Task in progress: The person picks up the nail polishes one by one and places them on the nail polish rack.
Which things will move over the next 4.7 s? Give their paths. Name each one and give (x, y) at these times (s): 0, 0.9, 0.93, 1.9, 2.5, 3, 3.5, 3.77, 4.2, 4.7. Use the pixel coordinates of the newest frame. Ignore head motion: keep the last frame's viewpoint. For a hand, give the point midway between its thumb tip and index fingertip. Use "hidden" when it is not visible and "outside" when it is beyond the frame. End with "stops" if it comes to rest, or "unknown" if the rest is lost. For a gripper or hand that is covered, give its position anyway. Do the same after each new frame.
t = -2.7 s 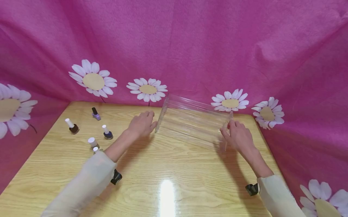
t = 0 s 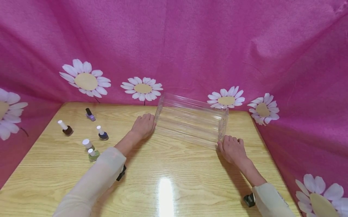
clear acrylic nail polish rack: (191, 121) (186, 120) (186, 120) (178, 119) (172, 118) stops
left hand: (156, 121) (152, 123) (151, 123) (144, 125) (138, 126) (138, 127) (138, 127) (138, 126) (139, 125) (132, 123)
right hand: (223, 142) (219, 140) (219, 140) (213, 136) (207, 133) stops

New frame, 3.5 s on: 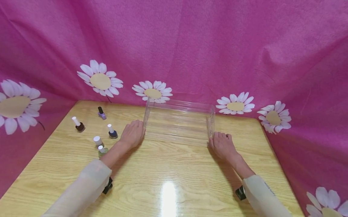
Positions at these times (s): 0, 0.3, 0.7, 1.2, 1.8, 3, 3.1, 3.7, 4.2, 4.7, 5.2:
green nail polish with white cap: (103, 151) (103, 151) (103, 151) (103, 151) (103, 151) (103, 151) (103, 151) (108, 152) (109, 152) (118, 147) (131, 137)
left hand: (146, 128) (146, 127) (148, 126) (141, 123) (110, 133) (108, 148) (109, 148) (114, 149) (115, 150) (123, 146) (136, 135)

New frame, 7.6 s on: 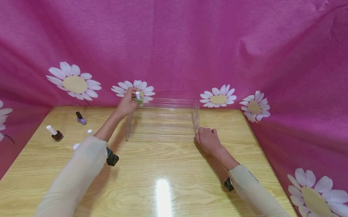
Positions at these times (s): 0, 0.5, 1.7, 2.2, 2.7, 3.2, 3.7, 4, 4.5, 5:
left hand: (143, 98) (143, 97) (146, 100) (146, 99) (140, 97) (129, 94) (115, 94) (103, 100) (90, 115) (79, 132)

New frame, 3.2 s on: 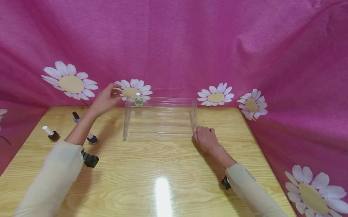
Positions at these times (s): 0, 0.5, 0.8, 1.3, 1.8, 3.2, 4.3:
left hand: (126, 94) (111, 93) (100, 99) (86, 114) (75, 132) (89, 146) (90, 149)

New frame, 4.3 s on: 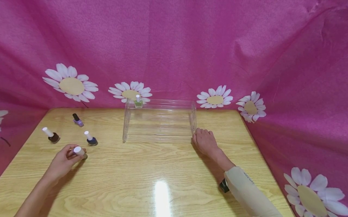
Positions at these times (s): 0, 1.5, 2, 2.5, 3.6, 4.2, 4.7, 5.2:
olive-brown nail polish with wide white cap: (80, 153) (119, 125) (131, 117) (141, 110) (157, 100) (159, 97) stops
left hand: (90, 150) (126, 123) (137, 114) (147, 108) (162, 99) (163, 97) stops

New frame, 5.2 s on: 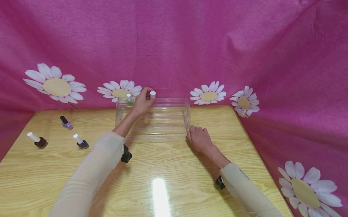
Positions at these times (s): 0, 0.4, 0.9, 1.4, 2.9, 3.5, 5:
left hand: (157, 96) (157, 98) (156, 98) (154, 98) (109, 102) (77, 123) (88, 139)

